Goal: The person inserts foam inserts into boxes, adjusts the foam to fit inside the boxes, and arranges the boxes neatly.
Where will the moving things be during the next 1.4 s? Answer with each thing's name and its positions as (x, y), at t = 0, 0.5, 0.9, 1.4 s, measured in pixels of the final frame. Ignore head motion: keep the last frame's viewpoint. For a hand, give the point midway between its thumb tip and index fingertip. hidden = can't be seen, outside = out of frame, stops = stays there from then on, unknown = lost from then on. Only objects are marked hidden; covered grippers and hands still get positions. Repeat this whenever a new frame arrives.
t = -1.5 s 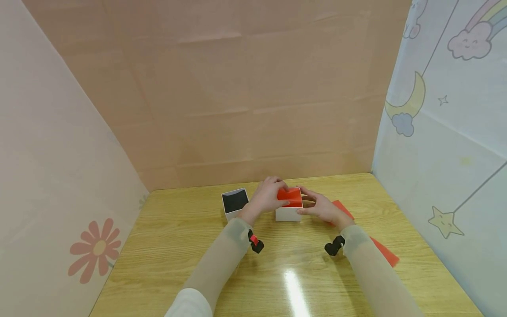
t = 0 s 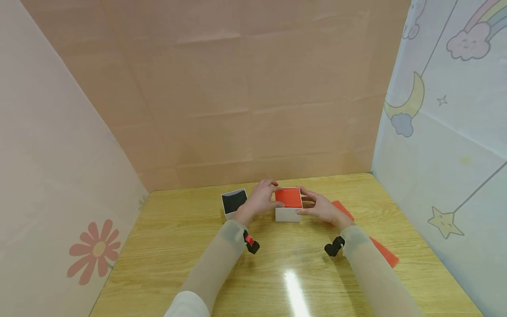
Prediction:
left hand: (288, 199) (291, 199) (292, 199) (303, 201)

